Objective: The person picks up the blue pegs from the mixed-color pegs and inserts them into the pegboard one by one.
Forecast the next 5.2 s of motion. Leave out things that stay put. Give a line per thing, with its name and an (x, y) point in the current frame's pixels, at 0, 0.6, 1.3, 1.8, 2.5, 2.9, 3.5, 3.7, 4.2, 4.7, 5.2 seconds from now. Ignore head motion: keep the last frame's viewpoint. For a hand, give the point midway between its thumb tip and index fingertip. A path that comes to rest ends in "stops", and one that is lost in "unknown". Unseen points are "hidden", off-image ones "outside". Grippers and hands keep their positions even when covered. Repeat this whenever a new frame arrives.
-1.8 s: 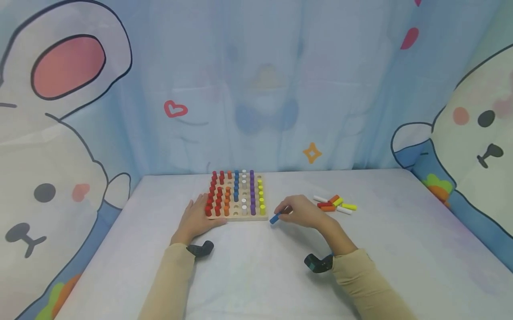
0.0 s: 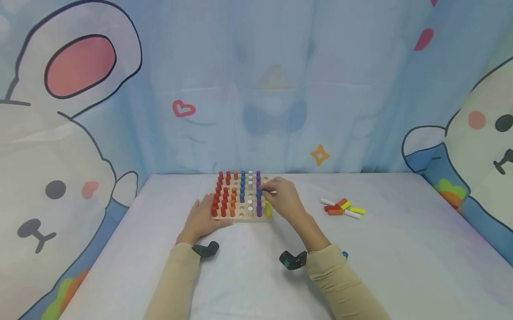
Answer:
blue wooden peg: (261, 190) (253, 191) (248, 196) (245, 198) (243, 201) stops
right hand: (276, 190) (269, 190) (262, 196) (258, 199) (255, 203) stops

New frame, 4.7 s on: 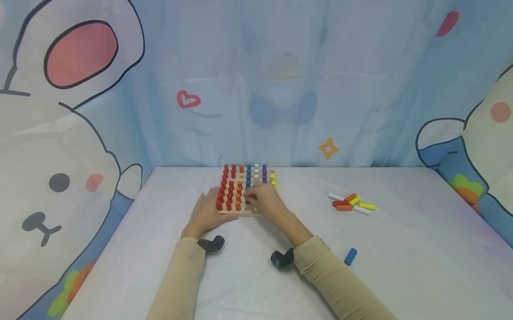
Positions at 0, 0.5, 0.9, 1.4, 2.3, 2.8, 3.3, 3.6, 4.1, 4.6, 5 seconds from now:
blue wooden peg: (350, 257) (350, 257) (350, 257) (350, 257) (350, 257) (350, 257) (350, 257) (350, 257) (350, 257) (343, 255) (340, 252)
right hand: (260, 196) (260, 197) (261, 197) (263, 195) (286, 200) (326, 218) (360, 244) (363, 249) (360, 251) (355, 250) (353, 249)

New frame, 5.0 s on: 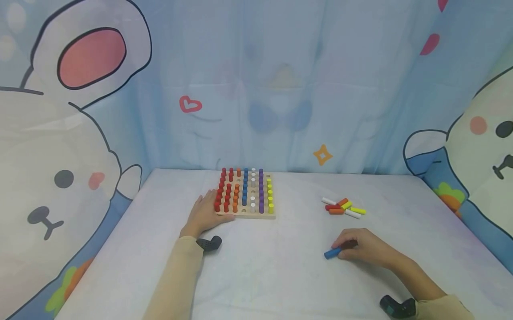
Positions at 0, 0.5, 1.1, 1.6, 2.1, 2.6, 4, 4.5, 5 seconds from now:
blue wooden peg: (333, 252) (331, 250) (327, 248) (315, 241) (306, 234) (298, 226) (278, 200) (269, 193) (261, 188)
right hand: (345, 249) (343, 246) (339, 241) (329, 235) (321, 227) (314, 222) (296, 197) (287, 190) (279, 185)

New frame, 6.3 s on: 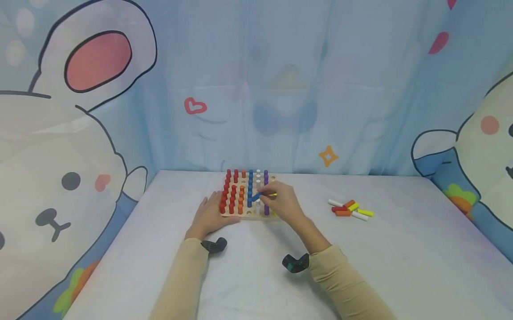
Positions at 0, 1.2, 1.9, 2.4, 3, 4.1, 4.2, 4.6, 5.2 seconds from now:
blue wooden peg: (256, 196) (251, 204) (250, 209) stops
right hand: (273, 193) (264, 203) (263, 206) stops

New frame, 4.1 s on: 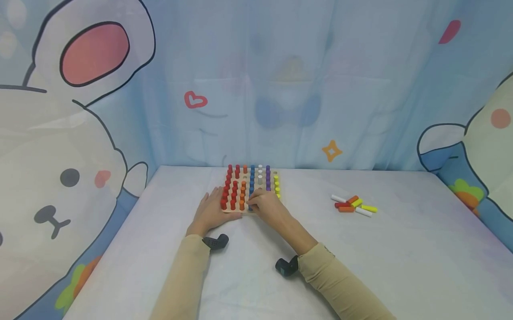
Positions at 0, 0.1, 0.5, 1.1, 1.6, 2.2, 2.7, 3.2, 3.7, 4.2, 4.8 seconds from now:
right hand: (263, 203) (263, 203) (264, 204) (264, 206) (267, 203) (281, 189) (309, 171) (333, 160) (344, 158) stops

